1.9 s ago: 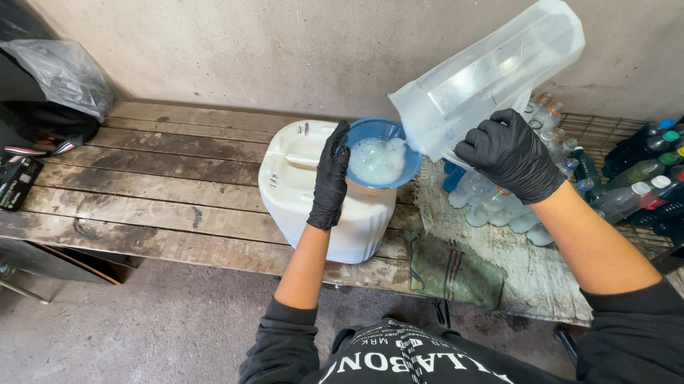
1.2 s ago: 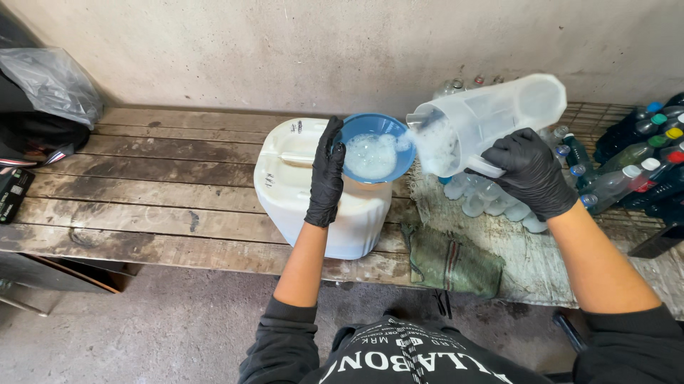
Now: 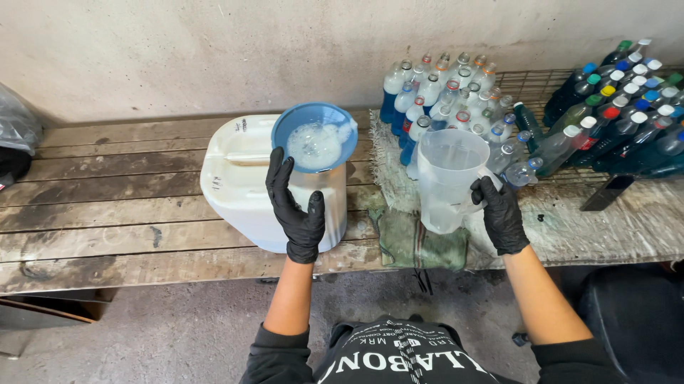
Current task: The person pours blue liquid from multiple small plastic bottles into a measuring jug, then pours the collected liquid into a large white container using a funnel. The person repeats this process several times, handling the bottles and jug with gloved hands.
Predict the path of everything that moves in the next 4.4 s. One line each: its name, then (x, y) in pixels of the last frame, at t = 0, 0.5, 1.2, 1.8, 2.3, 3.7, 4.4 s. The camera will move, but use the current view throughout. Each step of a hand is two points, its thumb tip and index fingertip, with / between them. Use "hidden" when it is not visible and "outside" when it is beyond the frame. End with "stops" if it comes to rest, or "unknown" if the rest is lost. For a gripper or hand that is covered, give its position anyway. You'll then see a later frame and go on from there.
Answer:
clear plastic measuring jug: (450, 179) (502, 188) (498, 199) (507, 209) stops
left hand: (321, 190)/(293, 159) (462, 189)/(460, 170) (495, 209)/(487, 186) (480, 194)/(472, 170) (433, 140)/(425, 126) (418, 135)/(413, 119) (424, 144)/(414, 123)
right hand: (486, 177)/(475, 190) (538, 191)/(521, 199) (513, 233)/(510, 214) (556, 203)/(560, 197) (512, 137)/(517, 128) (450, 122)/(451, 113) (454, 124)/(459, 115)

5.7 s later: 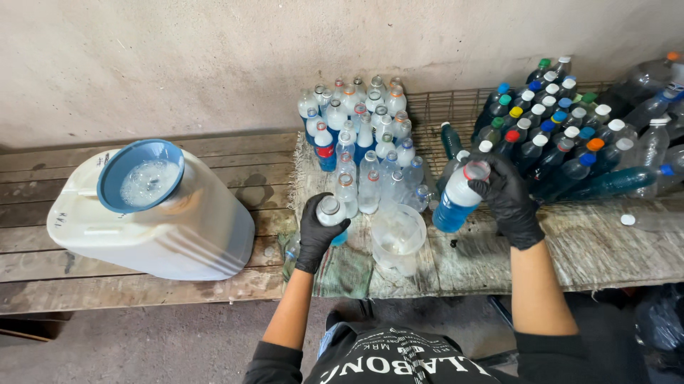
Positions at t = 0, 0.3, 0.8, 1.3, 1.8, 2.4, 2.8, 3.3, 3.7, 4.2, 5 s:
small bottle with dark neck ring: (332, 219) (345, 237) (349, 253) (349, 256) (350, 240) (332, 244) (332, 242) (331, 239) (333, 237) (333, 235) (336, 229)
small bottle with red neck ring: (460, 197) (457, 234) (446, 252) (444, 251) (454, 238) (470, 224) (468, 215) (473, 215) (474, 213) stops
left hand: (353, 223)/(332, 197) (364, 242)/(343, 216) (366, 254)/(346, 233) (369, 258)/(345, 238) (369, 247)/(352, 223) (366, 250)/(363, 218) (365, 248)/(362, 219) (364, 245)/(365, 218) (364, 235)/(367, 223) (368, 225)/(369, 227) (382, 223)/(374, 221)
right hand: (467, 184)/(478, 156) (458, 226)/(467, 204) (447, 247)/(454, 228) (429, 259)/(446, 230) (434, 249)/(454, 222) (451, 234)/(445, 206) (451, 223)/(453, 200) (457, 223)/(440, 199) (452, 216)/(445, 198) (440, 216)/(449, 202) (455, 212)/(437, 206)

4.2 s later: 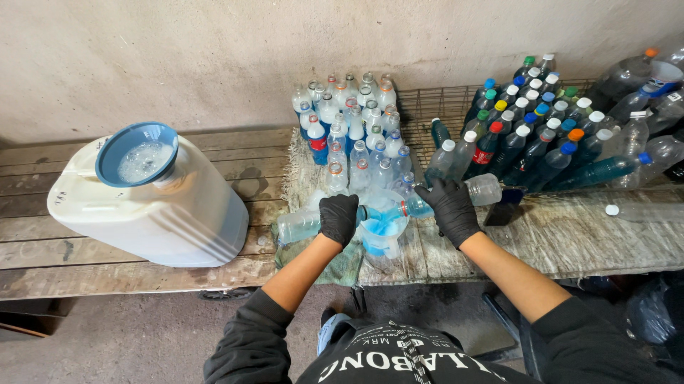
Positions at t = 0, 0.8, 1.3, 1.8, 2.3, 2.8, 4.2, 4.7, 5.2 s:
small bottle with dark neck ring: (317, 221) (321, 217) (316, 223) (321, 208) (305, 153) (307, 142) stops
small bottle with red neck ring: (451, 197) (450, 192) (451, 199) (437, 192) (397, 106) (355, 98) (340, 120) (341, 130) (341, 130)
empty clear bottle with pale blue neck ring: (312, 204) (312, 204) (312, 204) (312, 204) (312, 204) (312, 204) (312, 204) (292, 186) (286, 167)
left hand: (352, 211)/(352, 214) (365, 211)/(359, 209) (350, 216)/(351, 212) (346, 217)/(332, 193) (322, 164)/(301, 136) (322, 152)/(305, 129) (304, 171)/(288, 154) (298, 236)/(289, 231) (301, 197)/(292, 195)
right hand: (422, 205)/(431, 191) (433, 197)/(415, 190) (435, 206)/(423, 186) (426, 197)/(437, 171) (397, 110)/(417, 83) (348, 108)/(366, 82) (339, 134)/(339, 118) (323, 168)/(318, 154) (340, 177)/(339, 159)

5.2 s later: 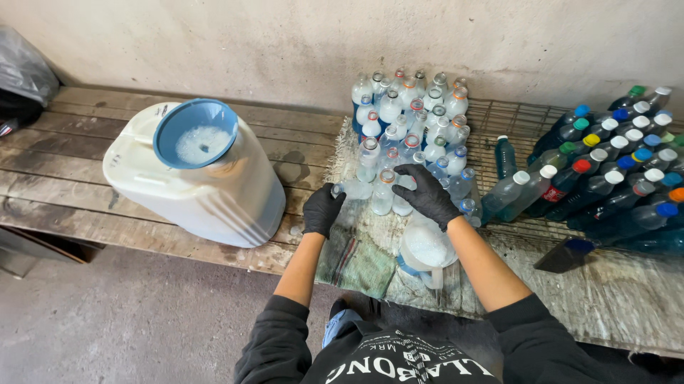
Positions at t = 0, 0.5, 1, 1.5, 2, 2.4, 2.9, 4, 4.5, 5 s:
empty clear bottle with pale blue neck ring: (353, 190) (362, 178) (362, 177) (363, 177) (365, 173) stops
small bottle with green neck ring: (435, 151) (435, 151) (435, 151) (435, 151) (435, 151) (435, 151) (435, 151) (446, 141) (434, 85) (382, 188)
small bottle with blue neck ring: (455, 162) (455, 162) (455, 162) (455, 162) (455, 162) (455, 162) (455, 162) (466, 152) (517, 112) (513, 225)
left hand: (344, 197)/(335, 192) (368, 171)/(361, 161) (366, 172)/(357, 159) (368, 178)/(358, 158) (374, 167)/(364, 153) (373, 167)/(363, 147) (422, 151)/(424, 133) (452, 135)/(451, 120) (456, 58)/(441, 37) (405, 156)/(391, 143)
right hand: (393, 190)/(396, 171) (405, 187)/(411, 167) (426, 181)/(433, 165) (456, 190)/(463, 177) (448, 194)/(453, 181) (457, 189)/(462, 177) (464, 164)/(473, 152) (473, 142)/(482, 131) (535, 92)/(559, 77) (520, 183)/(534, 179)

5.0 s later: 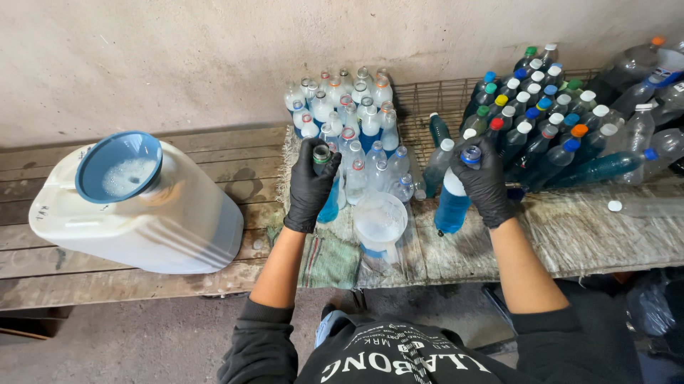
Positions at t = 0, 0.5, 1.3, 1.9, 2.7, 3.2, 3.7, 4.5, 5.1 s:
small bottle with green neck ring: (326, 187) (335, 216) (309, 220) (308, 221) (307, 220) (309, 215) stops
small bottle with blue neck ring: (456, 194) (441, 227) (463, 212) (463, 209) (462, 208) (463, 206) (466, 205) (466, 204) (461, 201)
left hand: (341, 152)/(325, 143) (360, 204)/(351, 198) (357, 207)/(358, 208) (354, 212)/(357, 210) (353, 212)/(356, 212) (355, 214)/(362, 202) (361, 209)/(362, 212) (362, 217)/(368, 206) (362, 221)/(367, 208)
right hand: (452, 155)/(462, 148) (417, 205)/(425, 190) (412, 213)/(412, 209) (410, 215)/(409, 213) stops

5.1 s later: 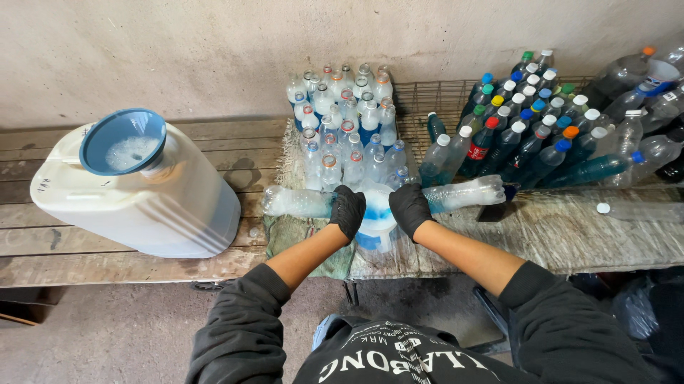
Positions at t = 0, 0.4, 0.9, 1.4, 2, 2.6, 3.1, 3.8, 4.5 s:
small bottle with green neck ring: (310, 203) (309, 204) (307, 205) (305, 211) (327, 202) (366, 97) (373, 105) (369, 135) (370, 131)
small bottle with blue neck ring: (454, 195) (454, 194) (451, 195) (455, 201) (438, 222) (432, 108) (401, 120) (394, 143) (392, 135)
left hand: (357, 213)/(363, 200) (356, 215)/(362, 200) (355, 215)/(361, 200) (351, 210)/(355, 201) (350, 204)/(337, 189) (377, 85)/(373, 61) (379, 90)/(375, 76) (372, 133)/(376, 119) (358, 138)/(358, 128)
right hand: (403, 203)/(401, 207) (403, 203)/(401, 207) (401, 203)/(400, 207) (403, 204)/(401, 208) (410, 204)/(418, 198) (443, 95)/(452, 85) (400, 109)/(408, 98) (388, 139)/(392, 126) (404, 138)/(404, 125)

